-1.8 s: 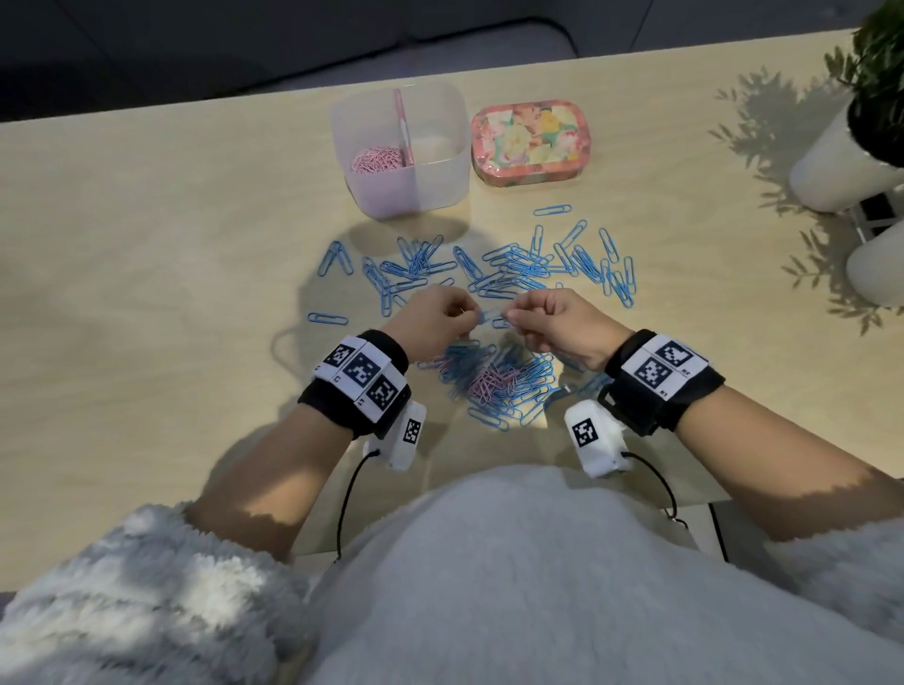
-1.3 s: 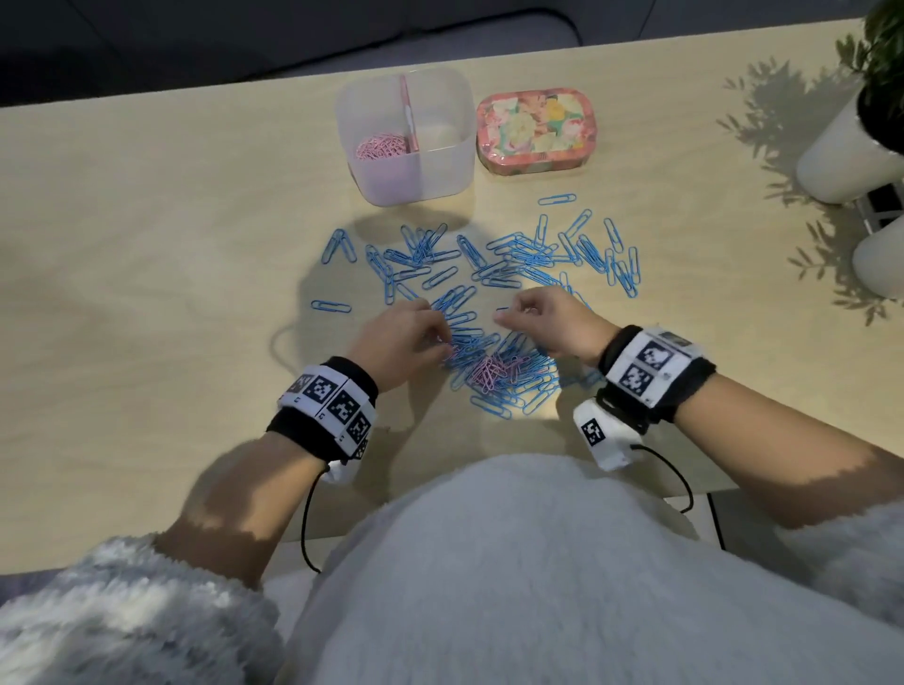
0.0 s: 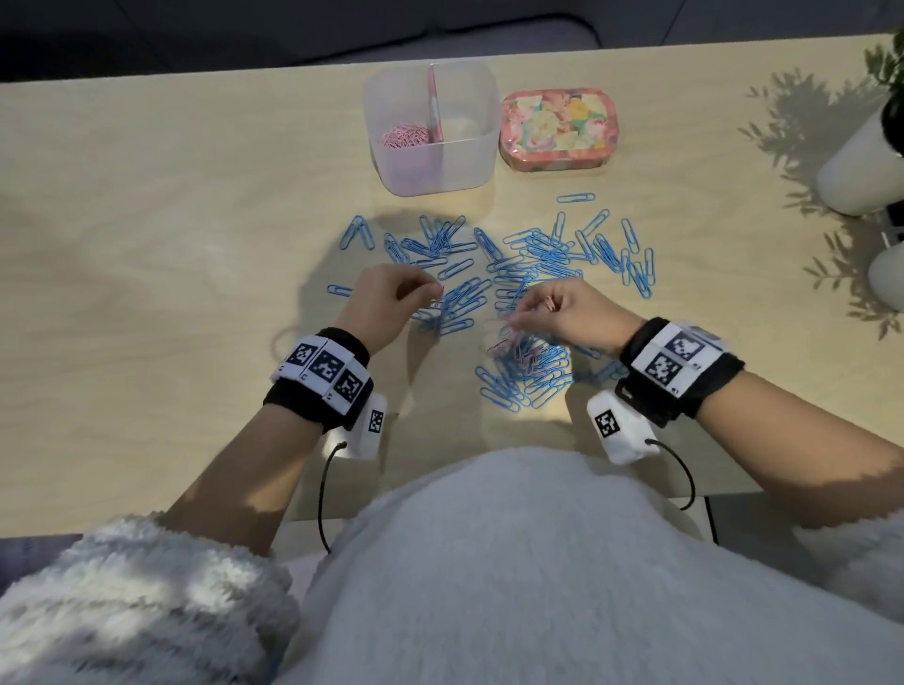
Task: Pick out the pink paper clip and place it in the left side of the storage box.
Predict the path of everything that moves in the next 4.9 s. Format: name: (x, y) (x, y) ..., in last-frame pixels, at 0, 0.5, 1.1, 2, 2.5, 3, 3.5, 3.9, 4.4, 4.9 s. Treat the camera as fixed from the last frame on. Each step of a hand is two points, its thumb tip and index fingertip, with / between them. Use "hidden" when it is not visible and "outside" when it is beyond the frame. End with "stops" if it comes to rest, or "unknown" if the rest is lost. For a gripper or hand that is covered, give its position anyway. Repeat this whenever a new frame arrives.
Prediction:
bunch of pink paper clips: (525, 347) (563, 318) (497, 242) (403, 133) stops
small bunch of pink paper clips: hidden (528, 357) (528, 357) (528, 357) (528, 357) (528, 357) (559, 328) (612, 314) (580, 301) (557, 349)
left hand: (436, 286)/(440, 293) (413, 272)/(410, 287) (431, 322)/(427, 322) (374, 192)/(373, 196) (403, 105)/(392, 83) (488, 339)/(497, 334) (496, 341)/(498, 341) (506, 343)/(505, 343) (512, 325)/(516, 321) (505, 326)/(501, 312)
right hand: (509, 321)/(522, 330) (534, 278)/(545, 296) (497, 344)/(501, 347) (415, 49)/(401, 85) (452, 77)/(441, 78) (550, 336)/(549, 340) (548, 336)/(561, 333) (601, 299)/(591, 311) (561, 313)/(565, 308) (547, 370)/(547, 371)

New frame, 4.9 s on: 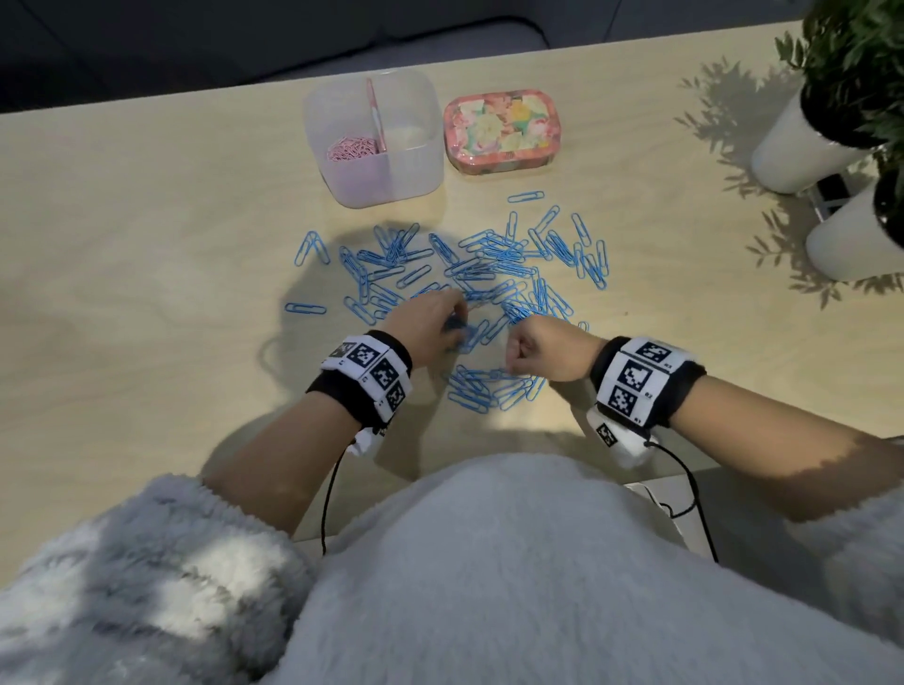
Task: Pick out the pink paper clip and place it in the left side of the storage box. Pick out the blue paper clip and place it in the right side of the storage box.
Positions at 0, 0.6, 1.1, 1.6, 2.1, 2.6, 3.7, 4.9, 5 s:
small bunch of pink paper clips: (520, 346) (348, 105) hidden hidden hidden hidden hidden hidden hidden
bunch of blue paper clips: hidden hidden hidden (354, 269) (382, 265) (406, 273) (418, 135) (401, 135) (401, 135)
left hand: (467, 329)/(462, 315) (317, 198)/(315, 184) (357, 133)/(367, 139) (329, 277)/(327, 260) (395, 280)/(371, 261) (391, 277)/(396, 268) (403, 97)/(414, 106) (383, 311)/(381, 294) (381, 310)/(380, 295)
right hand: (512, 368)/(512, 369) (368, 118)/(353, 101) (408, 200)/(389, 217) (514, 232)/(496, 230) (465, 247)/(480, 237) (455, 271)/(443, 269) (464, 147)/(448, 158) (400, 311)/(401, 283) (404, 305)/(404, 286)

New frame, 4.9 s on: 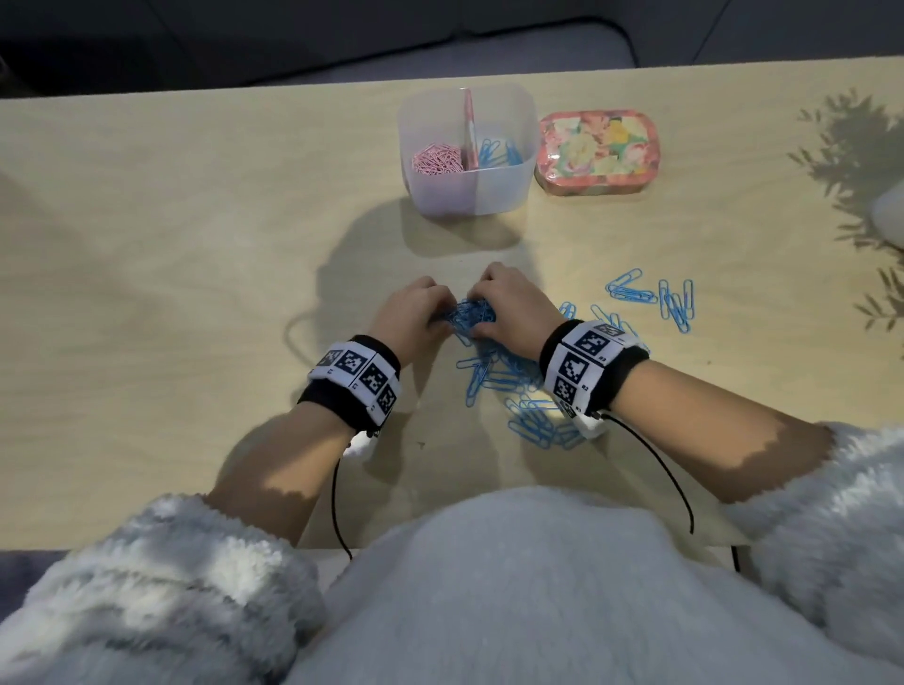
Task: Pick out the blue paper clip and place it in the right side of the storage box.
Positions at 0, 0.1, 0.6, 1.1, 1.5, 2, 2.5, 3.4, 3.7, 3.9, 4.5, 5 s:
bunch of blue paper clips: (476, 312) (477, 313) (510, 286) (518, 135) (497, 153) hidden hidden hidden hidden hidden hidden hidden
bunch of blue paper clips: (455, 319) (456, 320) (454, 322) (447, 321) (453, 322) (483, 174) (505, 152) hidden hidden hidden hidden hidden
bunch of blue paper clips: hidden hidden hidden hidden hidden hidden hidden (558, 336) (558, 336) (558, 336) (541, 338) (548, 284)
left hand: (452, 328)/(450, 309) (450, 326)/(449, 311) (445, 322)/(440, 310) (435, 329)/(432, 319) (430, 317)/(439, 317) (474, 142)/(489, 136) (490, 114)/(499, 97) (464, 371)/(467, 352) (501, 365)/(494, 345) (507, 356)/(504, 321) (508, 334)/(521, 315) (494, 339)/(494, 318)
right hand: (468, 331)/(472, 300) (474, 324)/(474, 304) (492, 295)/(497, 284) (489, 113)/(505, 110) (490, 217)/(479, 225) (497, 337)/(492, 326) (516, 305)/(514, 298) (630, 249)/(639, 257) (612, 317)/(615, 296) (599, 314)/(585, 304) (536, 362)/(541, 324) (559, 285)/(559, 282)

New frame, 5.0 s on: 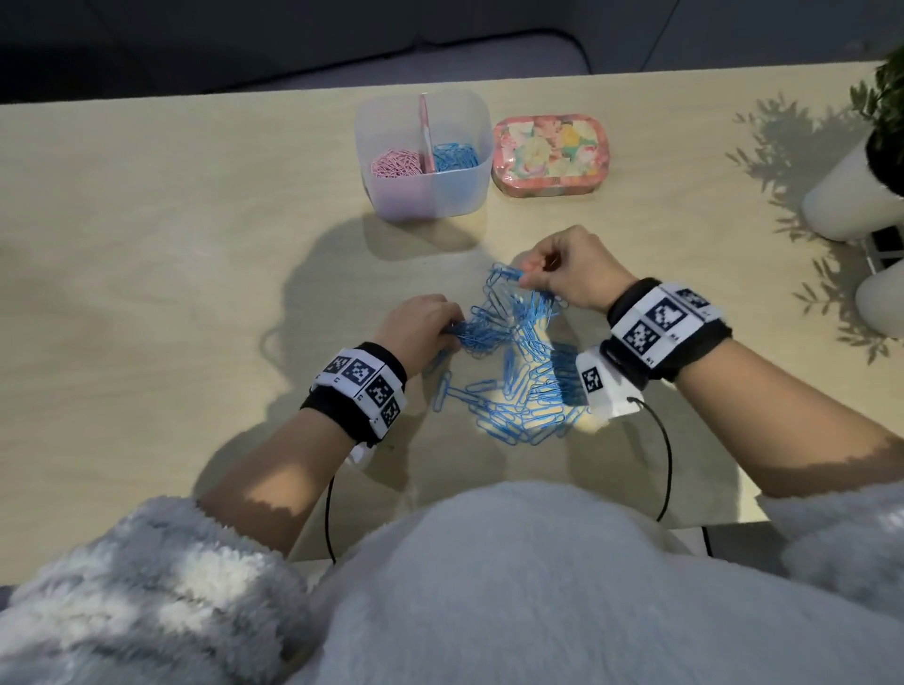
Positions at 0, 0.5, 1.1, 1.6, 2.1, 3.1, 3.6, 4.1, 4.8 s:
bunch of blue paper clips: (508, 282) (472, 105) (468, 149) (481, 164) (487, 44) (455, 156) hidden hidden hidden
bunch of blue paper clips: hidden hidden hidden hidden hidden (460, 295) (476, 335) (491, 254) hidden
bunch of blue paper clips: hidden hidden hidden hidden hidden (442, 315) (452, 337) (440, 330) (461, 136)
left hand: (460, 339)/(459, 319) (445, 325)/(446, 322) (449, 146)/(446, 162) (464, 155)/(470, 157) (435, 185)/(451, 178) (436, 309)/(433, 302) (448, 336)/(446, 323) (434, 328)/(433, 320) (439, 149)/(455, 151)
right hand: (520, 283)/(520, 280) (471, 87)/(480, 81) (528, 136)/(513, 149) (470, 189)/(487, 199) (496, 52)/(481, 59) (462, 282)/(457, 279) (486, 340)/(475, 325) (505, 262)/(496, 264) (541, 125)/(510, 134)

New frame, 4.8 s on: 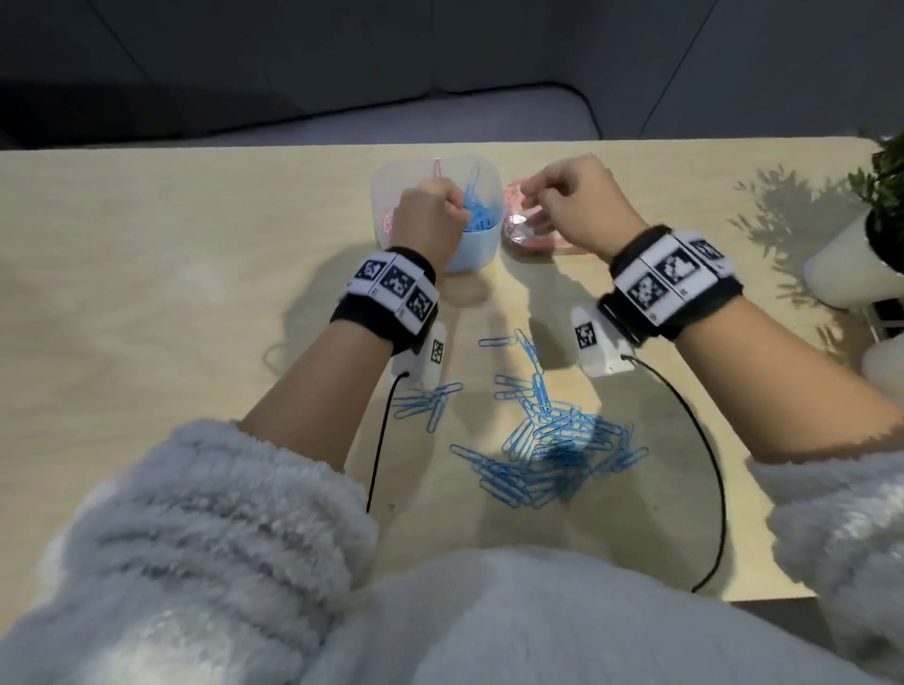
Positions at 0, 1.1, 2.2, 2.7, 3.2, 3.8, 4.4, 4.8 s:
bunch of blue paper clips: (558, 452) (503, 417) (511, 225) (468, 215) hidden hidden hidden hidden
bunch of blue paper clips: hidden hidden (508, 418) (508, 418) (508, 418) (474, 401) (463, 395) (466, 382)
left hand: (452, 214)/(467, 215) (514, 483)/(477, 378) (456, 386)/(459, 376) (470, 289)/(474, 278) (462, 185)/(477, 188) (426, 405)/(417, 393) (455, 425)/(458, 356) (451, 384)/(450, 369)
right hand: (550, 196)/(520, 202) (525, 365)/(542, 333) (520, 232)/(523, 234) (521, 189)/(508, 196) (549, 477)/(548, 399) (487, 431)/(491, 381) (459, 437)/(470, 370) (483, 383)/(479, 375)

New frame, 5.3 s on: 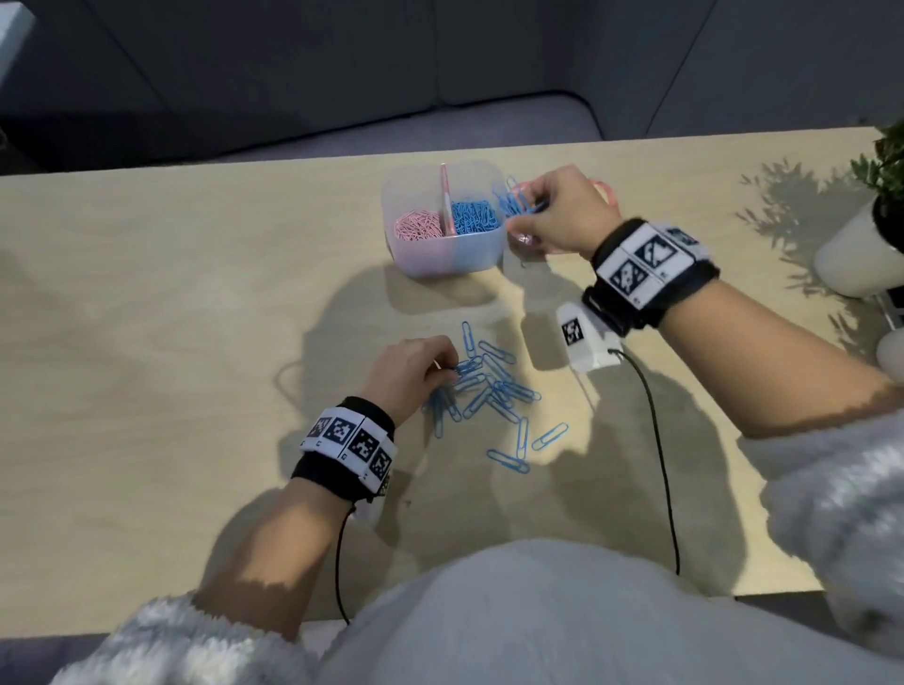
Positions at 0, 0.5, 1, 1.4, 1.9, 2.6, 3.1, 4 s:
bunch of blue paper clips: (516, 203) (479, 211) hidden hidden hidden hidden hidden hidden
bunch of blue paper clips: hidden (477, 384) (477, 384) (477, 384) (500, 376) (472, 376) (464, 371) (487, 207)
left hand: (452, 374)/(450, 367) (482, 250)/(476, 237) (472, 207)/(477, 211) (477, 217)/(487, 222) (500, 384)/(485, 334) (458, 397)/(463, 355) (458, 376)/(452, 360) (469, 202)/(466, 204)
right hand: (509, 227)/(527, 227) (505, 180)/(501, 180) (560, 334)/(552, 333) (560, 411)/(562, 403) (505, 414)/(508, 378) (493, 382)/(482, 364) (506, 336)/(503, 332) (569, 336)/(568, 343)

